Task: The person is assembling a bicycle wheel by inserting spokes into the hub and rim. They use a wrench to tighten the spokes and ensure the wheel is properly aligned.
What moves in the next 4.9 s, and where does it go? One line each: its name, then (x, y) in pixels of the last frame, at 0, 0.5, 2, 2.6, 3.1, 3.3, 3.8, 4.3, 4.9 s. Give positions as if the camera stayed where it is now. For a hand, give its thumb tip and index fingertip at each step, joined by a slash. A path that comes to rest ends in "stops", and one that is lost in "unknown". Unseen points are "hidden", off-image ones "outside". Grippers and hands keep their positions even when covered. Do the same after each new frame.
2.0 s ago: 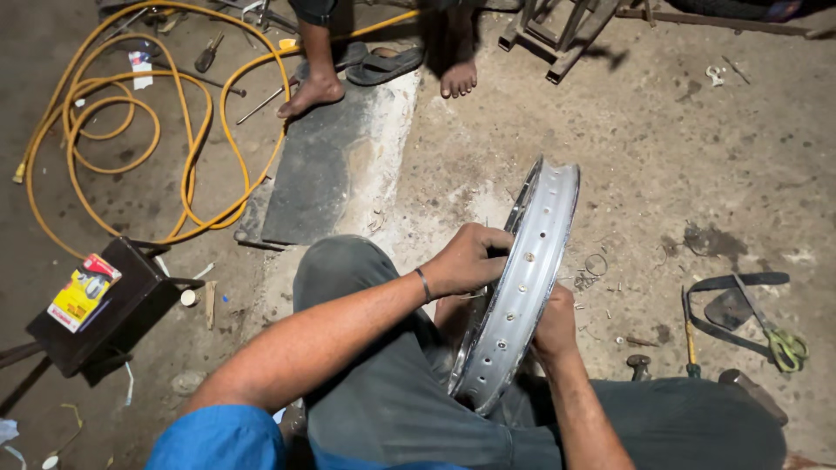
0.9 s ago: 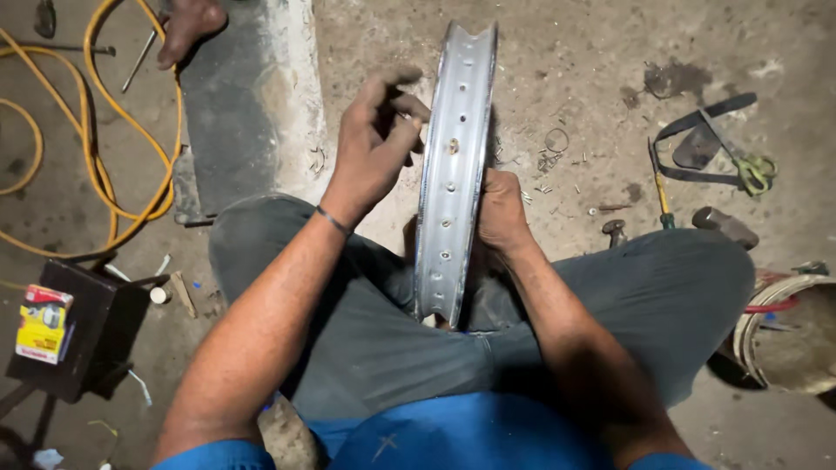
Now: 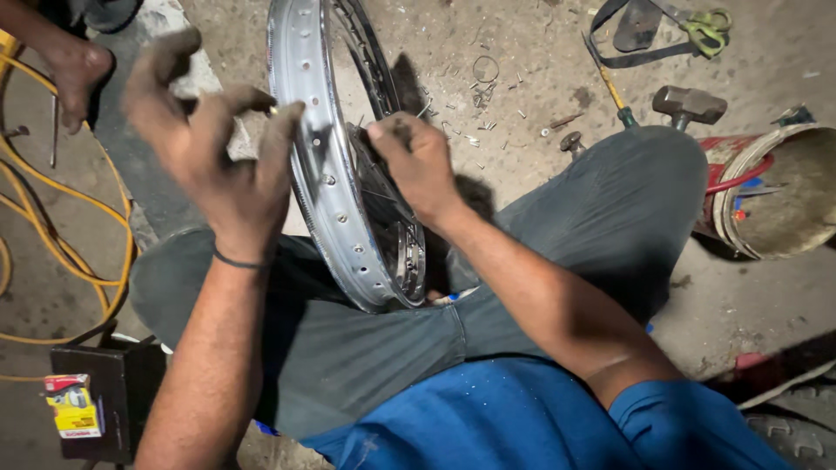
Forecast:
silver wheel rim: (346, 150) (354, 148) (368, 162) (363, 179) (357, 180) (366, 182) (370, 189) (365, 188) (368, 182)
metal wheel hub with spokes: (372, 176) (377, 176) (369, 198) (379, 205) (371, 199) (380, 201) hidden hidden hidden
small flat steel wrench: (400, 129) (419, 139) (393, 176) (387, 166) (359, 147) (355, 160) hidden hidden hidden
left hand: (300, 107)/(259, 106) (360, 131)/(348, 95) (306, 186)/(322, 181) (296, 179)/(306, 163) (304, 184)/(298, 154) (295, 181)/(253, 134) (343, 184)/(336, 169) (342, 166)/(328, 151) (349, 165)/(325, 144)
right hand: (370, 126)/(367, 135) (407, 140)/(395, 159) (378, 160)/(362, 181) (381, 161)/(365, 170) (355, 145)/(348, 149) (368, 157)/(353, 148) (355, 168)/(343, 153) (357, 162)/(342, 140) (371, 158)/(359, 142)

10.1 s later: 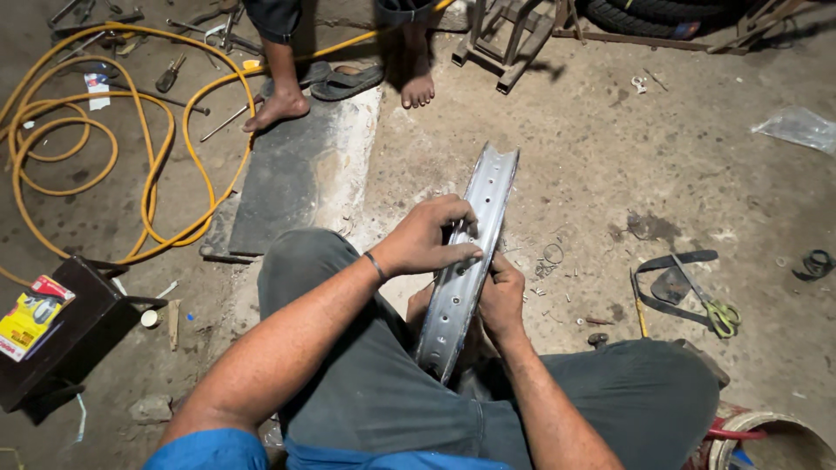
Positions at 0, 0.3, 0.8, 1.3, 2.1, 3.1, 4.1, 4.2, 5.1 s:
silver wheel rim: (468, 264) (466, 265) (466, 265) (465, 266) (464, 268) (468, 273) (458, 264) (462, 265) (444, 253)
metal wheel hub with spokes: hidden hidden hidden hidden hidden (467, 286) (464, 291) (465, 293) (445, 274)
left hand: (473, 252)/(469, 233) (471, 251)/(470, 236) (472, 252)/(466, 235) (476, 253)/(462, 240) (478, 247)/(463, 238) (461, 256)/(459, 247) (387, 231)/(390, 233) (390, 230)/(394, 227) (411, 237)/(417, 217)
right hand: (472, 261)/(467, 252) (474, 263)/(466, 254) (472, 264)/(465, 255) (470, 265)/(465, 256) (467, 265)/(459, 262) (459, 264)/(454, 263) (446, 282)/(461, 267) (459, 277)/(469, 271) (437, 287)/(447, 297)

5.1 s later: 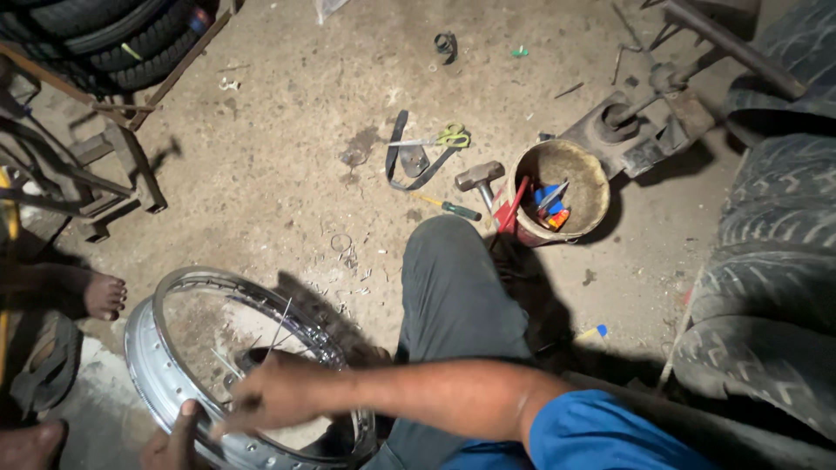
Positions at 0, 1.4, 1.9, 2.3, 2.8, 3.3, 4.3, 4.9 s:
small flat steel wrench: hidden hidden hidden hidden hidden (280, 333) (264, 358) (263, 330)
left hand: (205, 408)/(188, 393) (251, 347)/(269, 345) (233, 359)/(257, 357) (237, 361)/(261, 342) (232, 364)/(258, 354) (224, 374)/(253, 369) (228, 366)/(256, 353) (226, 371)/(254, 363)
right hand: (228, 438)/(265, 413) (244, 357)/(238, 356) (238, 371)/(231, 369) (244, 374)/(235, 369) (247, 362)/(255, 385) (259, 293)/(271, 321) (263, 347)/(268, 352) (269, 338)/(263, 350)

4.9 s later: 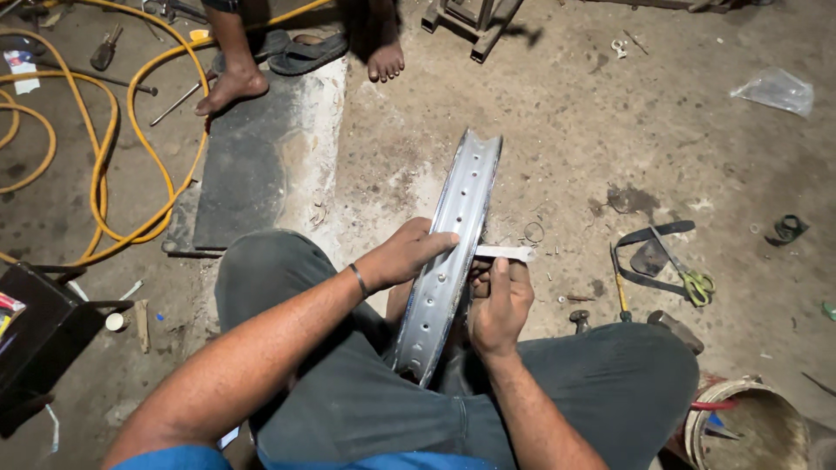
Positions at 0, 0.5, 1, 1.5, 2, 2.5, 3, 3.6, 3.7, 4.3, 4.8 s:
silver wheel rim: (447, 257) (449, 258) (462, 266) (468, 266) (468, 290) (466, 264) (459, 261) (450, 252) (452, 248) (432, 244) (448, 250)
metal wheel hub with spokes: hidden hidden hidden hidden hidden hidden hidden (471, 301) (473, 298) (473, 243) (462, 254)
small flat steel wrench: (504, 253) hidden hidden hidden (518, 291) (519, 273) (519, 259) hidden hidden hidden hidden
left hand: (454, 239)/(456, 251) (457, 237)/(455, 175) (445, 258)/(431, 253) (420, 315)/(434, 312) (470, 286)/(491, 265) (449, 262)/(446, 234) (459, 279)/(455, 268) (446, 268)/(440, 262) (446, 265)/(440, 261) (429, 246)/(423, 235) (454, 255)/(445, 232)
right hand: (502, 263)/(484, 260) (480, 228)/(455, 223) (488, 237)/(465, 236) (475, 251)/(464, 249) (567, 286)/(536, 247) (561, 236)/(532, 236) (506, 242)/(483, 264) (484, 258)/(494, 262) (481, 258)/(490, 267) (469, 233)/(469, 238) (461, 244)/(450, 242)

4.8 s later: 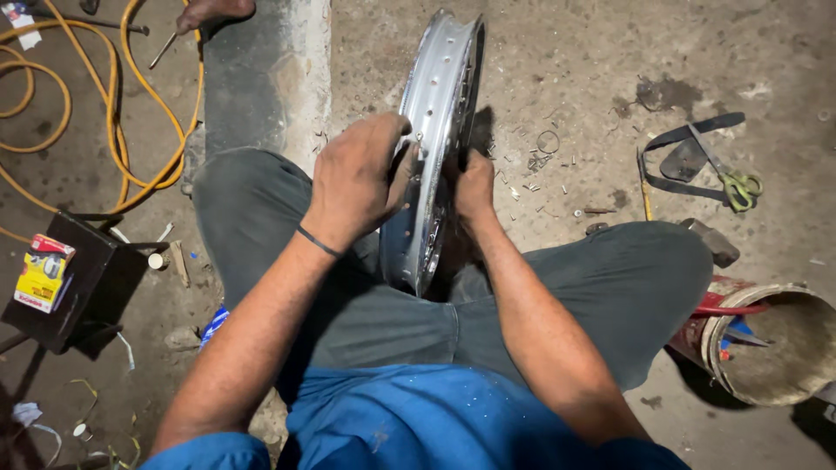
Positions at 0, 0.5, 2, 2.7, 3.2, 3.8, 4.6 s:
left hand: (420, 149)/(406, 122) (436, 146)/(401, 136) (423, 127)/(398, 128) (414, 142)/(394, 118) (427, 133)/(393, 133) (417, 137)/(392, 120) (429, 135)/(392, 136)
right hand: (455, 153)/(444, 152) (447, 145)/(446, 154) (456, 137)/(447, 141) (462, 138)/(455, 138) stops

